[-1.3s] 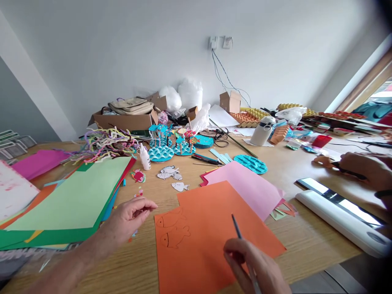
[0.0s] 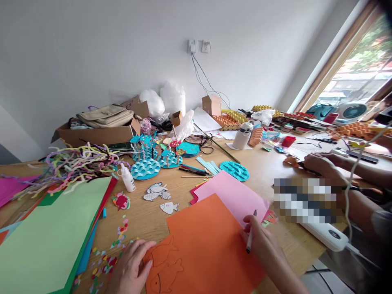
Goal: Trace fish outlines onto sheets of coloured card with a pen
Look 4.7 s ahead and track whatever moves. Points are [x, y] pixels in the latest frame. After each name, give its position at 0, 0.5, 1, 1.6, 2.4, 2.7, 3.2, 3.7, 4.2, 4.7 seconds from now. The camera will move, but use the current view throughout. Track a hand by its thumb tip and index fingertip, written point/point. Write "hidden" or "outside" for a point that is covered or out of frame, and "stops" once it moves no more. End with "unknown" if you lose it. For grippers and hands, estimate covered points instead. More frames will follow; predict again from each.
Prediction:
black pen with clear barrel: [251, 232] [251, 230] [251, 232] [303, 208] [269, 186] [263, 187] [256, 191] [252, 186] [231, 218] [218, 234]
orange card with fish outlines: [207, 249] [206, 249] [208, 250] [248, 237] [230, 216] [228, 219] [224, 219] [223, 219] [224, 210] [224, 210]
left hand: [150, 255]/[155, 245] [149, 258]/[158, 246] [155, 259]/[160, 251] [148, 252]/[151, 246] [177, 267]/[196, 254] [197, 270]/[204, 252] [194, 268]/[204, 259] [192, 268]/[203, 260] [199, 281]/[198, 259] [200, 278]/[200, 251]
right hand: [243, 231]/[243, 225] [243, 229]/[242, 222] [241, 228]/[241, 224] [276, 200]/[283, 202] [254, 185]/[259, 184] [251, 187]/[256, 186] [251, 191]/[251, 188] [248, 186]/[248, 186] [221, 211]/[222, 215] [209, 223]/[209, 231]

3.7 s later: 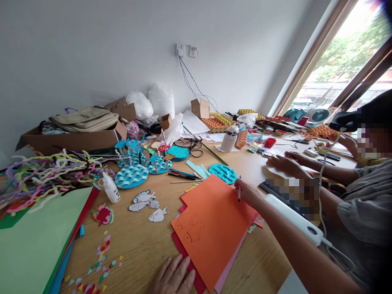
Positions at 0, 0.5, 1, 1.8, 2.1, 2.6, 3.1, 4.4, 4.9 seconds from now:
black pen with clear barrel: [239, 189] [221, 225] [208, 244] [163, 245] [153, 241] [110, 253] [131, 207] [95, 137] outside
left hand: [183, 283]/[193, 273] outside/[189, 272] outside/[190, 263] [155, 276]/[155, 290] [92, 209]/[98, 202] [47, 128]/[50, 129] [120, 193]/[134, 192] [85, 126]/[89, 123] outside
right hand: [236, 189]/[236, 189] [211, 218]/[212, 221] [199, 232]/[199, 240] [151, 236]/[149, 242] [144, 231]/[136, 223] [102, 273]/[108, 223] [123, 199]/[120, 212] unknown

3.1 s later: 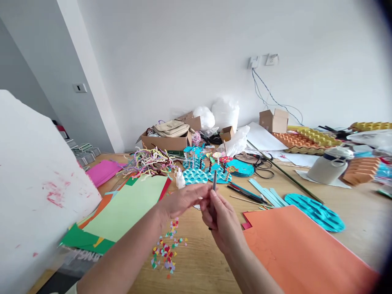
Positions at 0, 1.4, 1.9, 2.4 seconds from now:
black pen with clear barrel: [213, 198] [185, 141] [157, 113] [206, 201]
left hand: [209, 184]/[214, 188] [182, 133]/[183, 132] [147, 103]/[156, 108] [213, 183]/[222, 199]

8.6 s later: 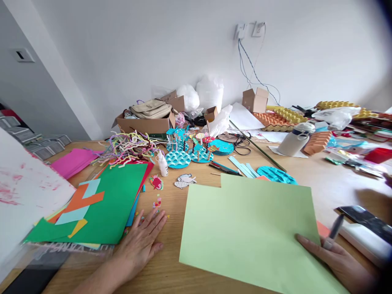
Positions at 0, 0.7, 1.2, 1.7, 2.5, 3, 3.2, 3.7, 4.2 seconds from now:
black pen with clear barrel: [333, 232] [306, 232] [313, 231] outside [296, 236] [288, 231] [285, 228] [279, 228] [280, 229]
light green card sheet: [251, 233] [238, 247] [238, 235] [273, 268] [240, 258] [238, 249] [240, 251] [241, 256] [242, 257]
left hand: [157, 238]/[169, 217] [192, 225]/[193, 214] [182, 216]/[183, 224] [182, 277]/[203, 262] [193, 228]/[200, 209] [193, 210]/[199, 197] [184, 204]/[195, 197] [180, 277]/[195, 249] [171, 244]/[178, 222]
right hand: [290, 238]/[296, 244] [274, 236]/[276, 244] [278, 234]/[276, 236] [319, 242]/[306, 230] [276, 232]/[267, 233] [273, 226]/[265, 229] [270, 225]/[262, 227] stops

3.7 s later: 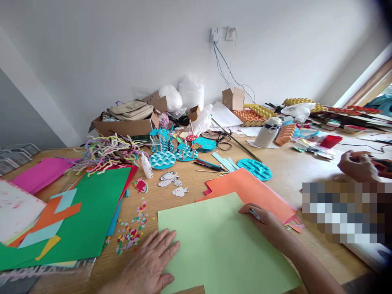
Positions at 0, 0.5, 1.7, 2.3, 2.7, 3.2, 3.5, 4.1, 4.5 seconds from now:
black pen with clear barrel: [255, 214] [255, 214] [220, 242] [204, 200] [195, 195] [208, 195] [207, 198] stops
light green card sheet: [220, 245] [223, 245] [208, 242] stops
left hand: [167, 278]/[181, 247] [157, 246]/[163, 223] [162, 270]/[179, 242] [174, 254]/[179, 261] [179, 253]/[187, 253] [167, 183]/[166, 178] [168, 183]/[167, 178] [171, 178]/[170, 174] unknown
right hand: [247, 214]/[239, 215] [246, 213]/[240, 215] [234, 245]/[210, 235] [193, 215]/[189, 215] [184, 201]/[182, 202] [193, 197]/[189, 198] [192, 199]/[189, 201] stops

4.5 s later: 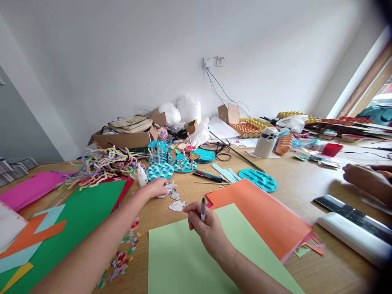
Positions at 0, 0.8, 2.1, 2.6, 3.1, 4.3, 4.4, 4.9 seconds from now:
black pen with clear barrel: [203, 210] [204, 206] [195, 209] [190, 231] [202, 245] [179, 284] stops
white paper fish template: hidden hidden [171, 231] [171, 268] [173, 289] outside outside outside
right hand: [189, 213]/[185, 216] [191, 211]/[187, 211] [181, 220]/[183, 224] [184, 253]/[187, 258] [195, 264]/[195, 271] outside outside outside

